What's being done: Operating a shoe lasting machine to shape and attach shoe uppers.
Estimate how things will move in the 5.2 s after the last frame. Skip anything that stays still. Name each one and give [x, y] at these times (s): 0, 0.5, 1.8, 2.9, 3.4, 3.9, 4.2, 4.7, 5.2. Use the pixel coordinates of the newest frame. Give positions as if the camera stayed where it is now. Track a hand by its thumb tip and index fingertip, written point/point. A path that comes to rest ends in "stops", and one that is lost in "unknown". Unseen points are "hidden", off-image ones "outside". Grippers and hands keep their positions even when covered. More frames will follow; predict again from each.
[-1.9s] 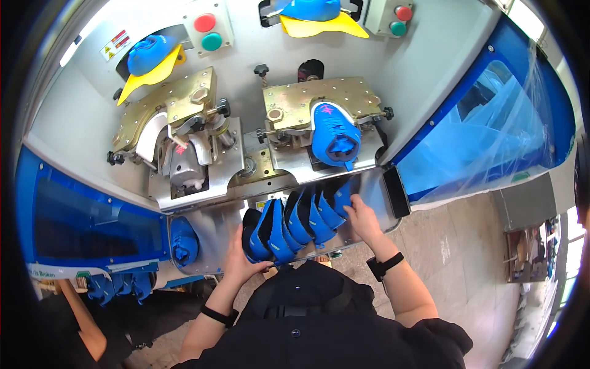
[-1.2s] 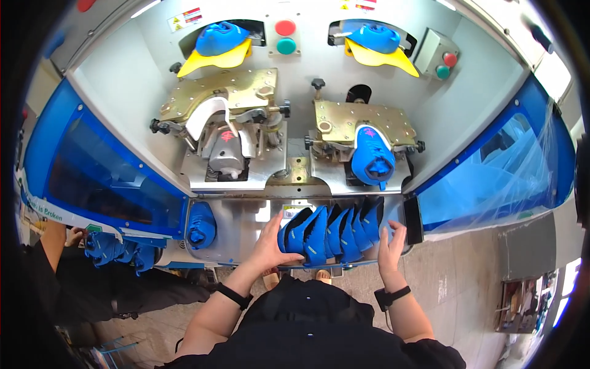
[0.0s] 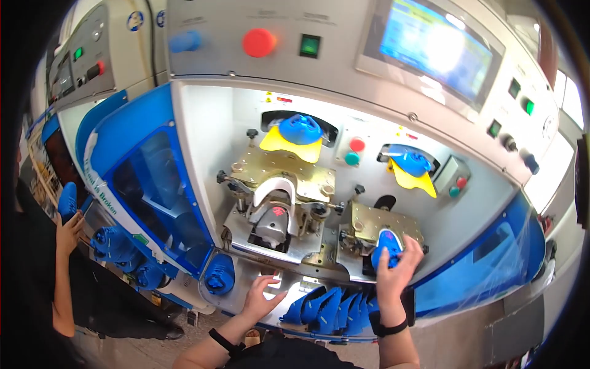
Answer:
blue shoe upper: [387, 249] [387, 249] [387, 249] [387, 249] [387, 249] [377, 284] [410, 293] [379, 297] hidden
blue shoe upper: [301, 129] [294, 131] [270, 223] [274, 225] [270, 229] stops
left hand: [284, 294]/[277, 283] [278, 286]/[276, 275] [259, 239]/[271, 246] [257, 242]/[267, 253] [242, 238]/[256, 250] [289, 272]/[291, 283] [297, 279]/[299, 288] [300, 314]/[298, 287] [302, 310]/[299, 284]
right hand: [384, 249]/[405, 236] [297, 133]/[303, 128] [261, 248]/[268, 225] [257, 247]/[277, 223] [302, 279]/[313, 260] [376, 304]/[394, 288] [394, 309]/[411, 300] [379, 300]/[384, 302] [411, 254]/[414, 259]

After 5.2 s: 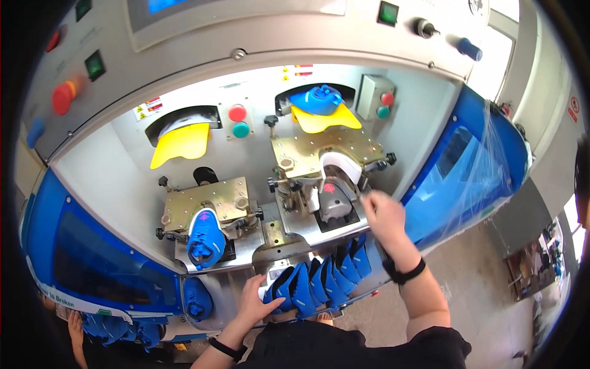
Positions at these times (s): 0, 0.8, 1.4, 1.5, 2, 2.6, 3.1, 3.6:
stack of blue shoe uppers: [319, 280] [332, 280] stops
blue shoe upper: [316, 100] [355, 197] [334, 204] [334, 203] [333, 201] [332, 198] [332, 198] [333, 205]
left hand: [283, 300]/[267, 276] [311, 276]/[316, 274] [332, 221]/[338, 226] [331, 221]/[338, 227] [329, 221]/[336, 228] [329, 219]/[338, 230] [328, 220]/[341, 229] [303, 251]/[308, 255]
right hand: [364, 200]/[370, 204] [359, 233]/[365, 225] [343, 218]/[346, 200] [338, 217]/[341, 198] [334, 216]/[335, 204] [329, 213]/[330, 201] [329, 214]/[328, 201] [334, 214]/[332, 200]

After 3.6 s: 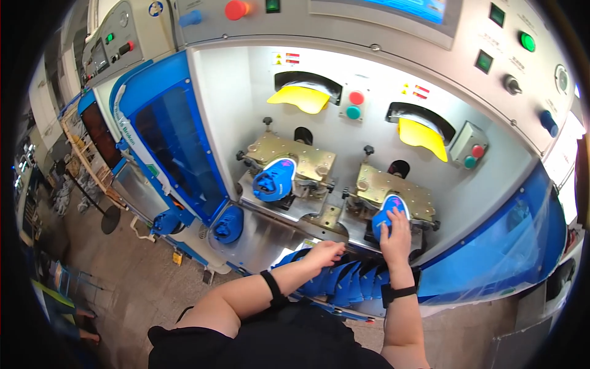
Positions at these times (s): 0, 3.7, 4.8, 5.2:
blue shoe upper: [228, 224] [243, 234] [234, 237] [235, 238]
left hand: [341, 241]/[342, 248] [244, 255]/[241, 243] [241, 259]/[238, 250] [239, 262]/[246, 251]

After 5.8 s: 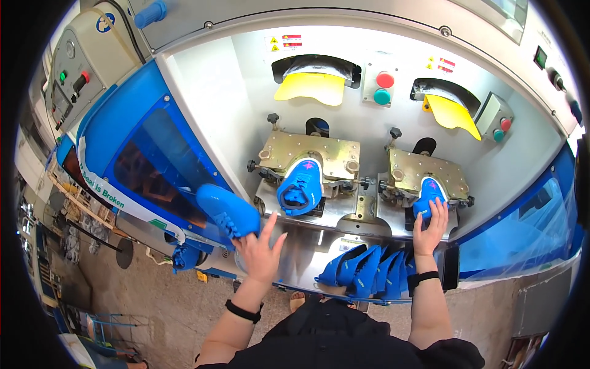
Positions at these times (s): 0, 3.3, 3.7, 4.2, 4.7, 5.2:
blue shoe upper: [301, 187] [302, 187] [295, 201] [320, 276] [317, 249] [348, 262]
blue shoe upper: [429, 199] [430, 200] [430, 201] [430, 199] [437, 209] [437, 209]
blue shoe upper: [230, 211] [257, 208] [252, 218] [279, 238] [274, 240] [268, 252]
left hand: [280, 237]/[273, 215] [298, 229]/[289, 211] [296, 236]/[287, 223] [308, 266]/[309, 252] [310, 270]/[303, 256] [314, 284]/[310, 264]
right hand: [422, 215]/[433, 201] [422, 215]/[432, 202] [421, 216]/[432, 202] [422, 217]/[434, 201] [331, 281]/[336, 257] [350, 292]/[362, 275]

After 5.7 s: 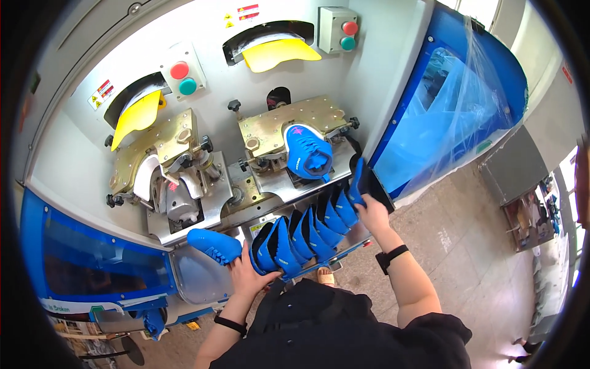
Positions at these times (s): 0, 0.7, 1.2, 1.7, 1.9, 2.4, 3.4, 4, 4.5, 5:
stack of blue shoe uppers: [304, 235] [295, 232] [300, 225] [282, 240] [277, 241] [280, 240] [279, 235] [285, 227] [293, 229] [304, 223]
blue shoe upper: [358, 184] [340, 201] [366, 190] [344, 214] [340, 212] [343, 206] [343, 206] hidden hidden hidden
blue shoe upper: [308, 152] [308, 152] [308, 152] [308, 152] [308, 152] [308, 152] [308, 152] [308, 152] [325, 148] [383, 180]
blue shoe upper: [216, 246] [227, 241] [229, 241] [218, 247] [212, 248] stops
left hand: [277, 275]/[244, 244] [278, 273]/[258, 248] [279, 275]/[260, 250] [270, 276]/[250, 257] [264, 276]/[243, 257] stops
right hand: [355, 205]/[361, 199] [308, 250]/[332, 222] [326, 216]/[354, 203] [308, 243]/[330, 228] [323, 231]/[345, 218] [275, 231]/[284, 227] [300, 249]/[318, 245] [288, 233]/[300, 233] [325, 171]/[351, 141] [381, 188]/[360, 193]

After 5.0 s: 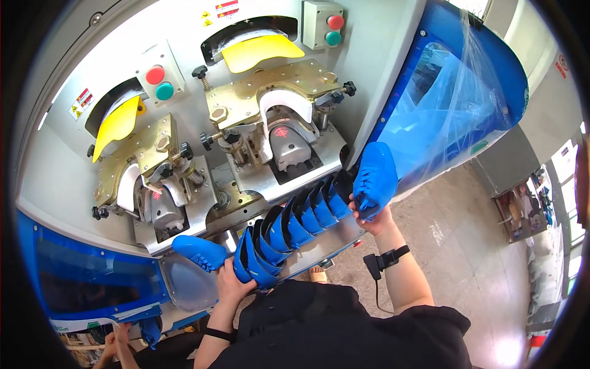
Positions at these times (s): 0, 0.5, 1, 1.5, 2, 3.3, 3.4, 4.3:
stack of blue shoe uppers: [293, 229] [237, 248] [237, 248] [237, 248] [258, 238] hidden hidden hidden
blue shoe upper: [375, 180] [304, 210] [222, 253] [197, 285] hidden hidden hidden hidden
blue shoe upper: [200, 252] [190, 268] [212, 264] [179, 294] [216, 264] outside outside hidden
left hand: [256, 279]/[234, 258] [237, 287]/[227, 283] [252, 299]/[241, 282] [210, 299]/[190, 287] [250, 290]/[229, 261] outside outside unknown
right hand: [373, 187]/[352, 193] [321, 209]/[300, 219] [244, 262]/[244, 275] [354, 182]/[356, 186] [310, 215]/[317, 215] outside outside unknown

